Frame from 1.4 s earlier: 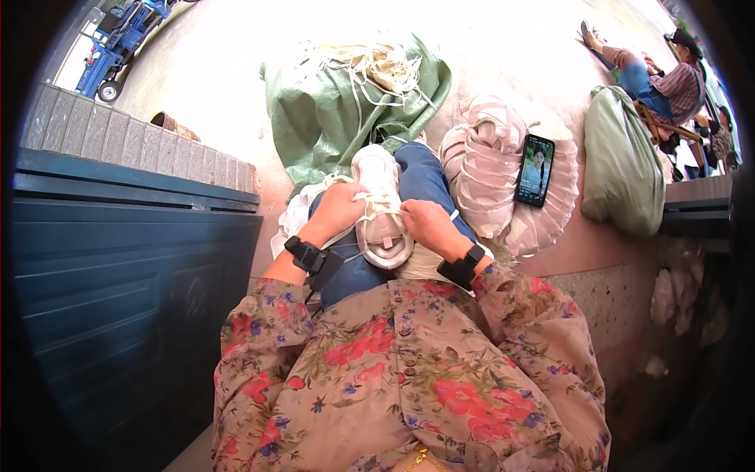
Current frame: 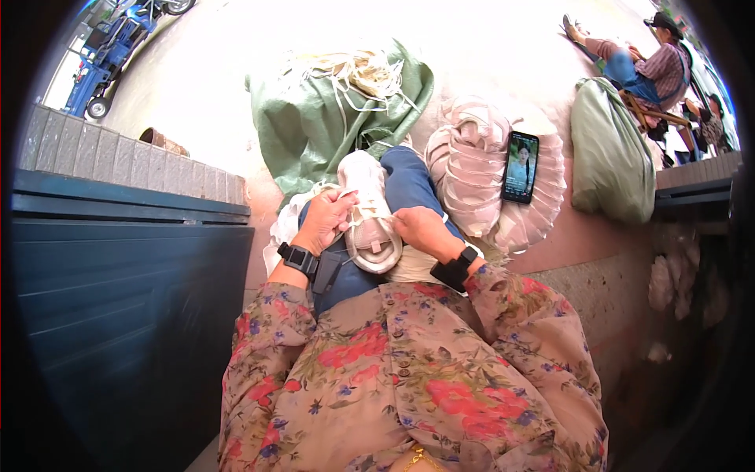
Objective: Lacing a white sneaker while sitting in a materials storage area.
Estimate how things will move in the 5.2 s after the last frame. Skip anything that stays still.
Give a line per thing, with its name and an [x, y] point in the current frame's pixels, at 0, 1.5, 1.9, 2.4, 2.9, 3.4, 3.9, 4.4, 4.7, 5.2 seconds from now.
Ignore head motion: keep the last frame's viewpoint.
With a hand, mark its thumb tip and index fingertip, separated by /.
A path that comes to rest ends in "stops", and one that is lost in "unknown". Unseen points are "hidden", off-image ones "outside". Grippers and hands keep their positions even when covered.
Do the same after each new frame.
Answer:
flat white shoelace: [369, 212] [362, 219] [361, 216] [368, 215] [370, 217] [364, 215] [362, 214] [365, 209] [364, 210] [389, 202]
left hand: [354, 197]/[355, 195] [248, 232]/[252, 225] [341, 229]/[338, 229] [341, 226]/[338, 227] [358, 232]/[346, 231] [356, 237]/[346, 234] [349, 236]/[346, 232] [342, 232]/[342, 221] [348, 231]/[346, 220] [379, 191]/[384, 179]
right hand: [396, 222]/[401, 225] [471, 183]/[461, 172] [608, 156]/[607, 129] [497, 170]/[495, 170] [396, 221]/[399, 222] [386, 221]/[387, 221] [385, 224]/[386, 224] [397, 215]/[398, 212] [393, 214]/[390, 208] [392, 220]/[393, 212]

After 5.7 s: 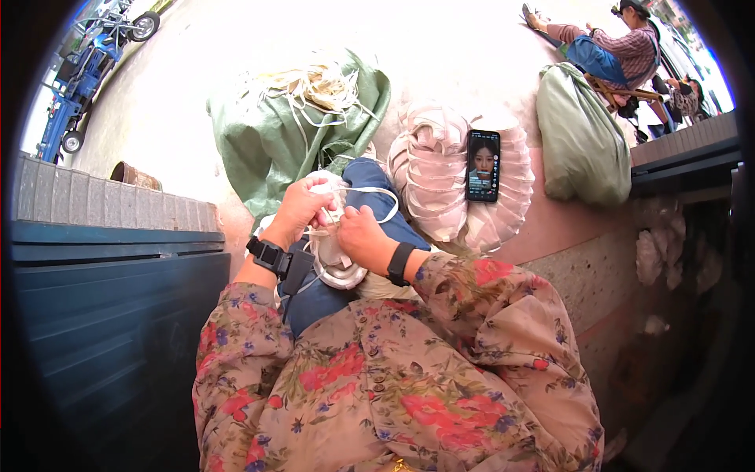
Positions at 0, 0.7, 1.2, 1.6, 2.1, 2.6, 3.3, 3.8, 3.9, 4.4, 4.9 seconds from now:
flat white shoelace: [333, 212] [349, 221] [334, 232] [329, 230] [329, 222] [294, 254] [317, 217] [332, 236] stops
left hand: [331, 197]/[327, 181] [367, 206]/[358, 188] [302, 237]/[312, 217] [302, 240]/[301, 240] [309, 240]/[307, 240] [312, 234]/[309, 235] [325, 205]/[331, 205] [201, 223]/[206, 226] [241, 234]/[244, 235] [303, 256]/[303, 255] [303, 256]/[302, 259]
right hand: [350, 242]/[351, 240] [398, 165]/[408, 154] [425, 134]/[412, 146] [331, 245]/[330, 253] [325, 248]/[323, 245] [406, 173]/[381, 180] [350, 106]/[331, 113] [399, 206]/[396, 206] [378, 236]/[376, 237] [363, 236]/[367, 238] [354, 246]/[354, 245]

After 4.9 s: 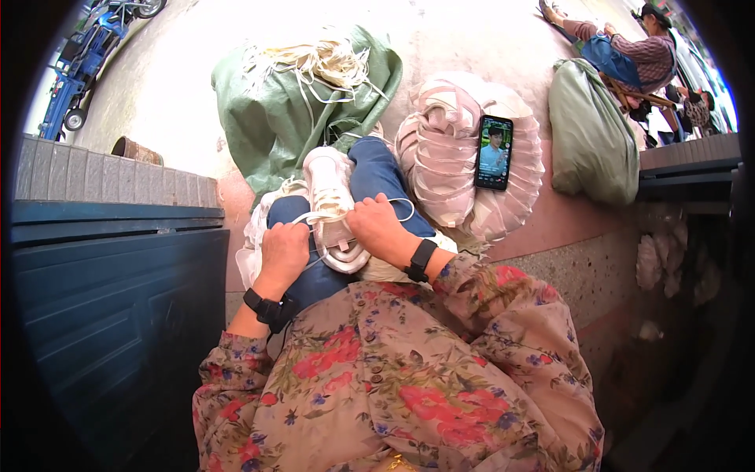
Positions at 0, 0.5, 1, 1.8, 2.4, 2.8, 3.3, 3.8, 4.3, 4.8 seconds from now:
white sneaker upper: hidden hidden hidden hidden hidden hidden hidden [272, 255] [272, 255] [285, 244]
flat white shoelace: [330, 212] [338, 210] [334, 210] [332, 205] [326, 206] [335, 202] [331, 209] [329, 207] [325, 210] [313, 211]
left hand: [304, 234]/[302, 238] [309, 233]/[309, 236] [313, 231]/[315, 230] [323, 231]/[321, 227] [325, 228]/[324, 225] [325, 187]/[325, 187] [290, 190]/[289, 182] [264, 318]/[263, 317] [255, 286]/[253, 286] [282, 276]/[280, 277]
right hand: [357, 226]/[356, 225] [363, 216]/[368, 213] [357, 218]/[365, 218] [359, 223]/[355, 220] [347, 220]/[344, 218] [338, 187]/[333, 187] [342, 158]/[346, 152] [372, 217]/[367, 211] [382, 216]/[374, 212] [352, 218]/[353, 212]

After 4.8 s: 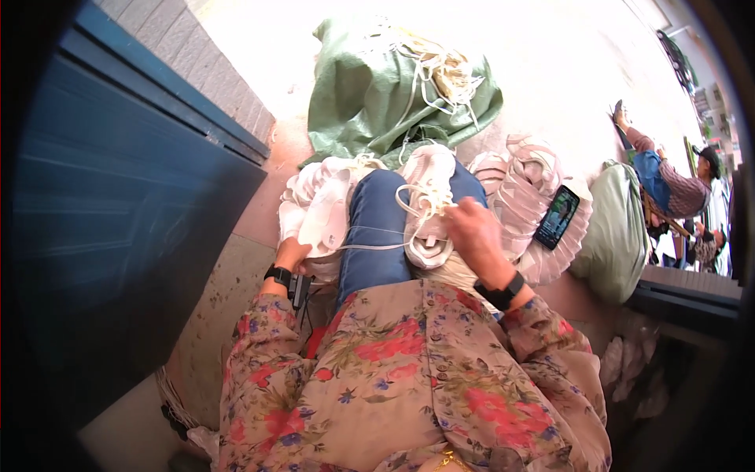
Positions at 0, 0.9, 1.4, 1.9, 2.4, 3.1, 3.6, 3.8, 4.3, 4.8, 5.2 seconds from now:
white sneaker upper: [327, 217] [298, 228] [299, 254] [374, 217] [438, 214] [435, 193] [418, 200] [417, 199] [425, 201] [420, 203] [421, 206]
flat white shoelace: [427, 201] [445, 210] [424, 217] [424, 217] hidden hidden hidden hidden hidden hidden hidden
tied stack of white sneaker uppers: [304, 209] [304, 209] [304, 209] [301, 220] [273, 175] [302, 206] stops
left hand: [309, 248]/[303, 248] [261, 264]/[255, 260] [302, 299]/[293, 297] [313, 227]/[324, 224] [328, 205]/[321, 193] [402, 248]/[409, 234] [404, 251]/[405, 234] [397, 260]/[408, 243] [406, 225]/[399, 213] [400, 225]/[389, 223] [397, 224]/[389, 222]
right hand: [448, 221]/[449, 216] [395, 219]/[397, 220] [300, 223]/[313, 249] [394, 178]/[398, 207] [483, 206]/[462, 200] [462, 178]/[443, 173] [445, 211]/[426, 216] [434, 224]/[436, 220] [430, 222]/[440, 216] [434, 233]/[439, 227] [482, 228]/[482, 215]

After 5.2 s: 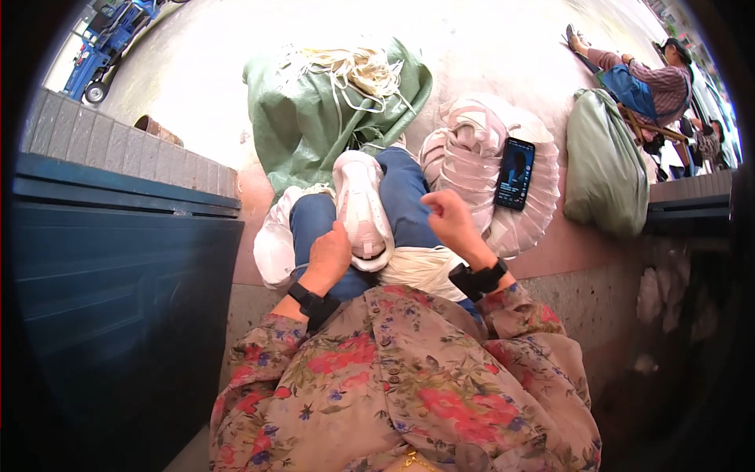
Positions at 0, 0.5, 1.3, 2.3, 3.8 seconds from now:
white sneaker upper: [362, 211] [367, 193] [367, 193] [367, 193] [365, 214]
flat white shoelace: hidden [417, 248] [419, 221] [362, 220] [363, 194]
left hand: [347, 234]/[340, 235] [396, 242]/[402, 236] [413, 227]/[414, 221] [371, 223]/[373, 229] [359, 196]/[352, 192]
right hand: [429, 215]/[424, 202] [440, 249]/[434, 242] [431, 218]/[432, 221] [368, 216]/[358, 221] [375, 188]/[379, 192]

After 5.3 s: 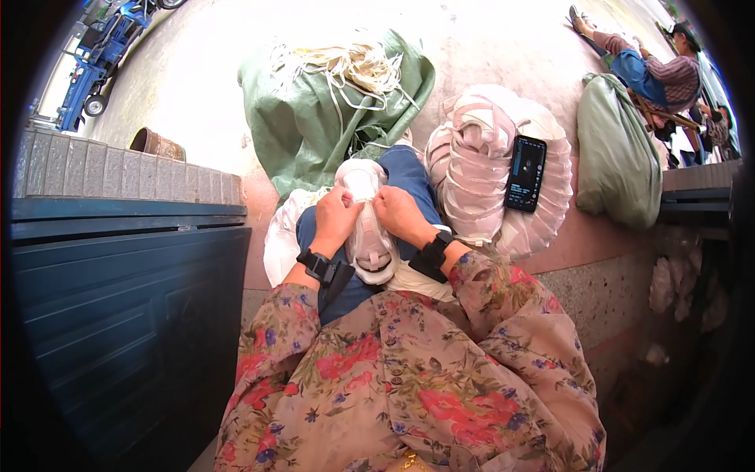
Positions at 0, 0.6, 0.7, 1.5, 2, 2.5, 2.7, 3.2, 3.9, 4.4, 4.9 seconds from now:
flat white shoelace: [365, 201] [363, 200] [364, 200] [367, 200] [369, 199] [365, 199] [365, 200] [360, 201] [351, 201] stops
left hand: [362, 205]/[350, 198] [361, 203]/[349, 197] [362, 203]/[350, 197] [365, 203]/[353, 198] [366, 203]/[354, 200] [362, 203]/[351, 200] [362, 201]/[350, 199] [356, 204]/[345, 200] [348, 208]/[349, 202] [350, 205]/[347, 201] [281, 194]/[283, 193]
right hand: [376, 197]/[380, 201] [374, 199]/[379, 202] [373, 198]/[378, 200] [376, 199]/[381, 199] [380, 194]/[384, 197] [374, 196]/[380, 200] [373, 197]/[378, 197] [368, 199]/[369, 200] [366, 210]/[356, 200] [357, 203]/[357, 194] [383, 205]/[380, 193]

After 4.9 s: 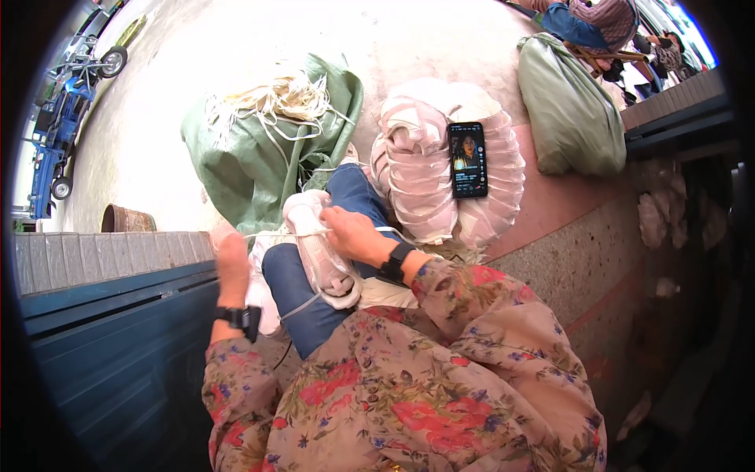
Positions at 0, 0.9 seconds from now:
flat white shoelace: [301, 234] [313, 249]
left hand: [239, 244]/[241, 243] [94, 383]/[88, 374]
right hand: [332, 231]/[327, 220] [640, 185]/[635, 181]

